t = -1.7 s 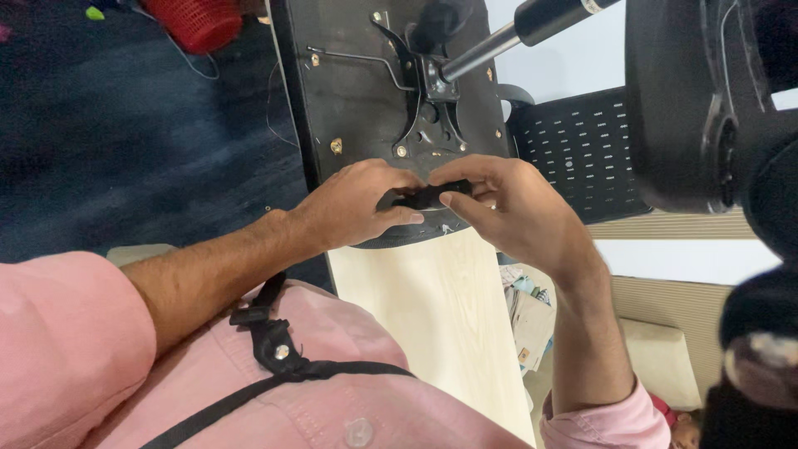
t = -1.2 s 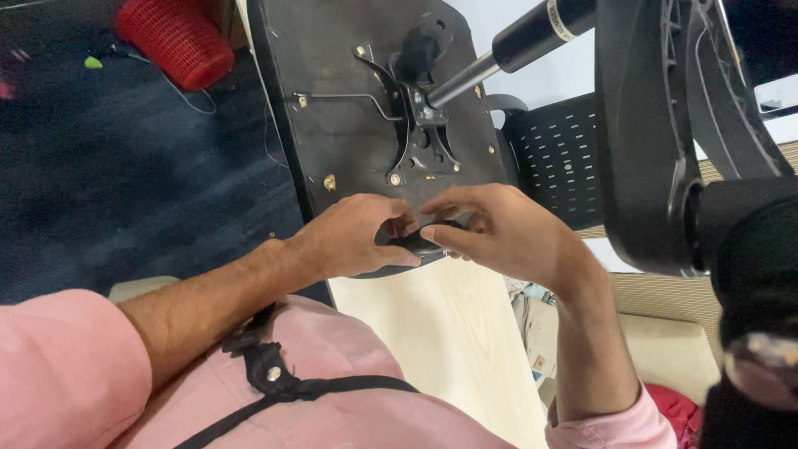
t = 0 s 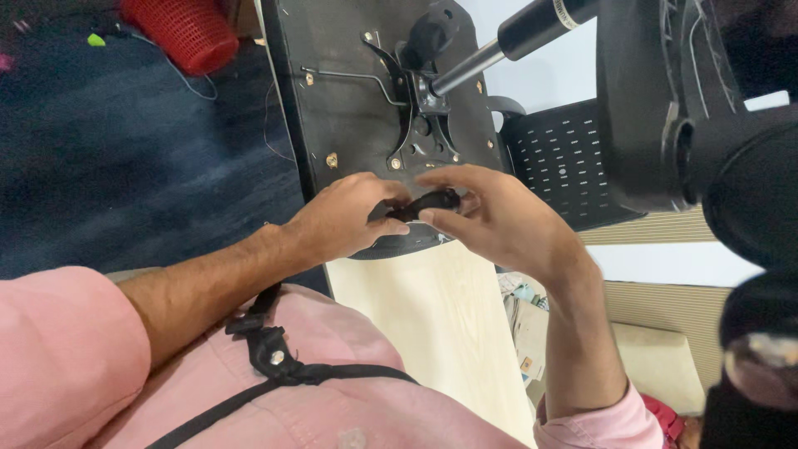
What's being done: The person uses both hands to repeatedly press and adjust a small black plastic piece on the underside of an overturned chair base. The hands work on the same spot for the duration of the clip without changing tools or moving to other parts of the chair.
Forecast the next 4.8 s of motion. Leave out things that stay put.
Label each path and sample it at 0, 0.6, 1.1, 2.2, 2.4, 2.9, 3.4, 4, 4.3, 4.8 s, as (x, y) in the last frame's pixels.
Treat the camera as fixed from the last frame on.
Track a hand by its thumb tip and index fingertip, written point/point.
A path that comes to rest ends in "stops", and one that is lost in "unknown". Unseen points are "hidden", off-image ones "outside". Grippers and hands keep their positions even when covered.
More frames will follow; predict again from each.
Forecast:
black-handled screwdriver: (416, 207) (404, 197) (410, 199) (396, 201) (401, 197) (395, 191) (388, 190) (391, 181) (386, 187) (385, 183)
left hand: (404, 231)/(407, 206) (396, 222)/(390, 194) (402, 219)/(401, 188) (405, 214)/(392, 192) (402, 209)/(400, 185) (396, 205)/(397, 190) (402, 201)/(393, 183) stops
right hand: (425, 217)/(423, 182) (417, 195)/(432, 175) (415, 204)/(405, 176) (404, 191)/(417, 171) (415, 207)/(399, 177) (401, 200)/(400, 176) (409, 192)/(426, 172) (397, 197)/(405, 159) (407, 192)/(421, 166) (398, 177)/(410, 155)

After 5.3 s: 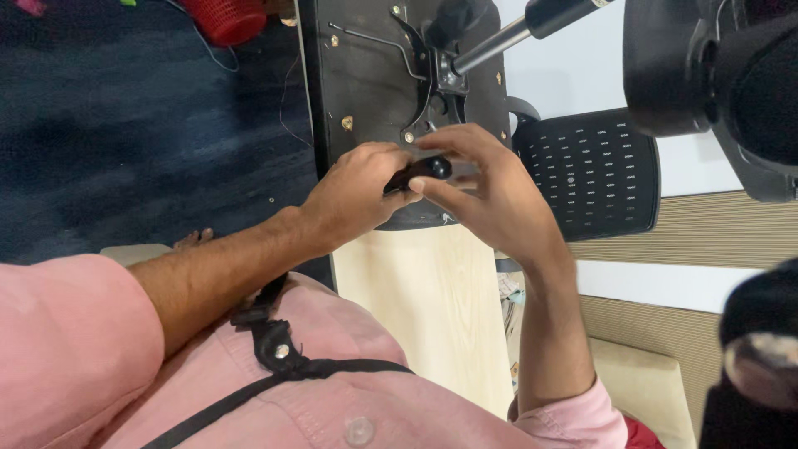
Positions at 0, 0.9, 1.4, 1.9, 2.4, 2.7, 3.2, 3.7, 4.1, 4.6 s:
left hand: (421, 191)/(416, 172) (414, 195)/(423, 169) (421, 198)/(432, 160) (421, 201)/(419, 162) (415, 199)/(415, 170) (421, 200)/(421, 165) (410, 203)/(406, 185) (421, 202)/(415, 187) (390, 197)/(375, 197) (374, 200)/(361, 207)
right hand: (413, 182)/(418, 140) (431, 177)/(423, 150) (424, 169)/(422, 147) (440, 167)/(446, 162) (428, 164)/(430, 155) (430, 165)/(440, 151) (442, 168)/(448, 151) (431, 175)/(442, 139) (426, 174)/(436, 152) (430, 158)/(449, 168)

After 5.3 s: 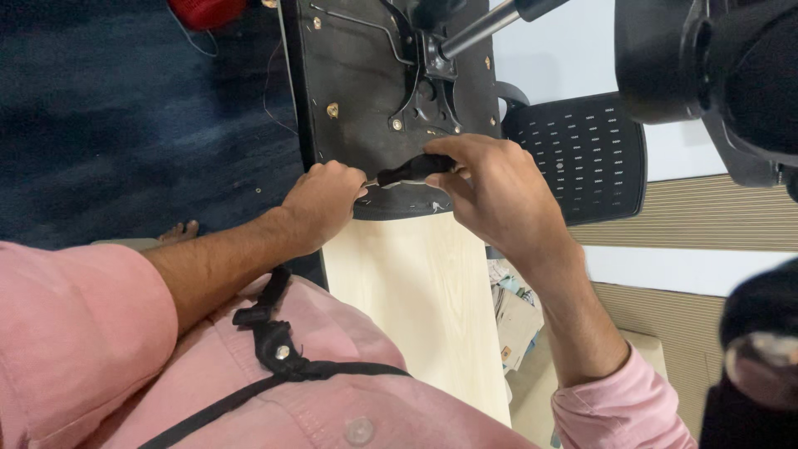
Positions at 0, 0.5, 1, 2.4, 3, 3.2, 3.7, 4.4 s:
left hand: (363, 194)/(351, 200) (367, 192)/(351, 200) (361, 197)/(355, 198) (353, 198)/(355, 195) (363, 193)/(351, 198) (352, 192)/(355, 187) (351, 196)/(352, 190) (345, 198)/(353, 190)
right hand: (432, 177)/(433, 145) (419, 151)/(452, 186) (421, 194)/(412, 148) (420, 193)/(419, 154) (419, 147)/(442, 199) (405, 168)/(416, 136) (414, 186)/(415, 154) (399, 159)/(429, 175)

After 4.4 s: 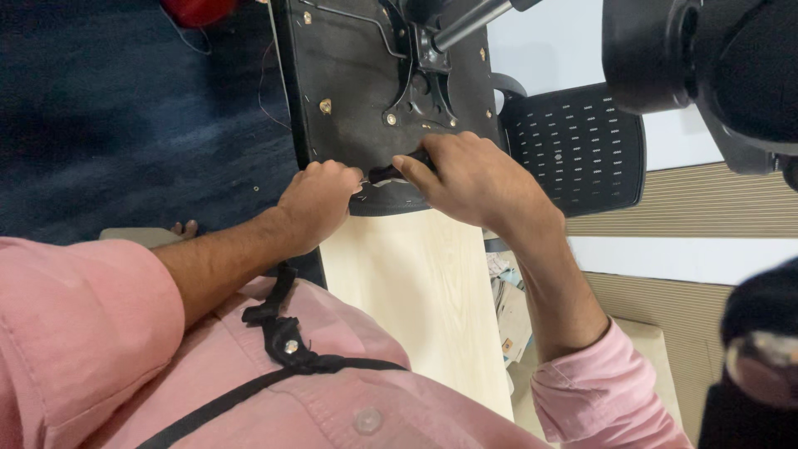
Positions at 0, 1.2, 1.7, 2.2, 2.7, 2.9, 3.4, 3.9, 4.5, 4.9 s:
black-handled screwdriver: (390, 172) (392, 175) (394, 171) (394, 158) (402, 174) (409, 164) (416, 163) stops
left hand: (344, 199)/(352, 191) (362, 191)/(354, 193) (402, 190)/(391, 177) (399, 200)/(378, 163) (407, 199)/(389, 169) (416, 192)/(402, 157) (410, 182)/(412, 158) (410, 191)/(403, 163) (419, 193)/(414, 162) (419, 189)/(414, 157)
right hand: (397, 160)/(427, 175) (402, 166)/(427, 172) (419, 179)/(378, 157) (388, 172)/(419, 155) (417, 173)/(441, 147) (415, 170)/(417, 142) (420, 163)/(416, 135) (429, 150)/(436, 131) (426, 179)/(400, 153) (432, 183)/(415, 154)

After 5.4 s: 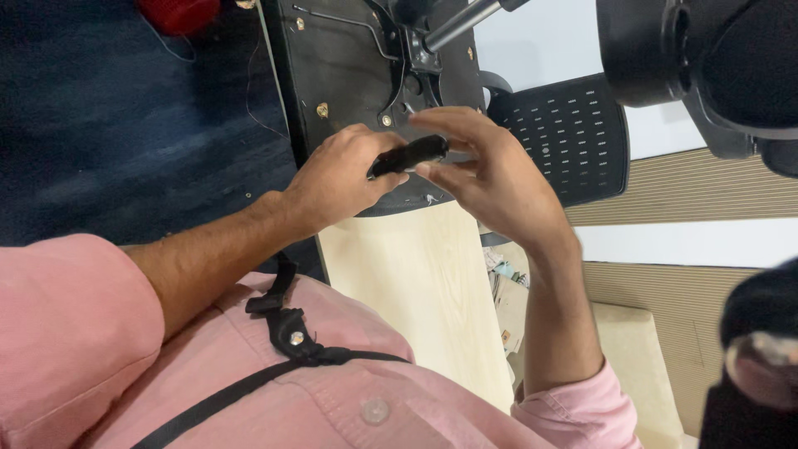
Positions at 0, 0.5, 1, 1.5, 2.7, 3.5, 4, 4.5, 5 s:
right hand: (385, 154)/(398, 104) (413, 157)/(413, 134) (434, 139)/(439, 134) (422, 154)/(427, 130) (408, 182)/(414, 137) (412, 156)/(419, 154) (412, 160)/(429, 139) (412, 154)/(429, 135) (413, 155)/(427, 151)

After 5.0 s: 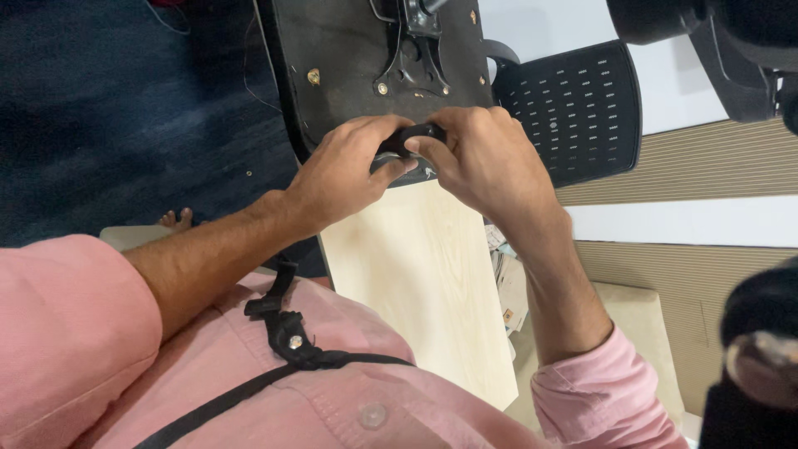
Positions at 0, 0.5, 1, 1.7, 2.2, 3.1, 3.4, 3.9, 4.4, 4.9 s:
black-handled screwdriver: (398, 142) (400, 147) (399, 149) (398, 153) (407, 150) (407, 158) (410, 160) (405, 163) (401, 164) (397, 166)
left hand: (415, 164)/(411, 129) (411, 168)/(409, 136) (408, 169)/(403, 133) (402, 169)/(402, 140) (398, 169)/(406, 142) (401, 174)/(402, 148) (402, 173)/(411, 149) (402, 179)/(403, 146) (403, 185)/(404, 162) (404, 185)/(405, 154)
right hand: (414, 140)/(429, 136) (420, 109)/(444, 171) (413, 157)/(436, 151) (407, 127)/(404, 130) (426, 158)/(432, 138) (427, 125)/(449, 188) (421, 127)/(430, 154) (425, 177)/(427, 153) (419, 168)/(428, 167) (415, 153)/(409, 127)

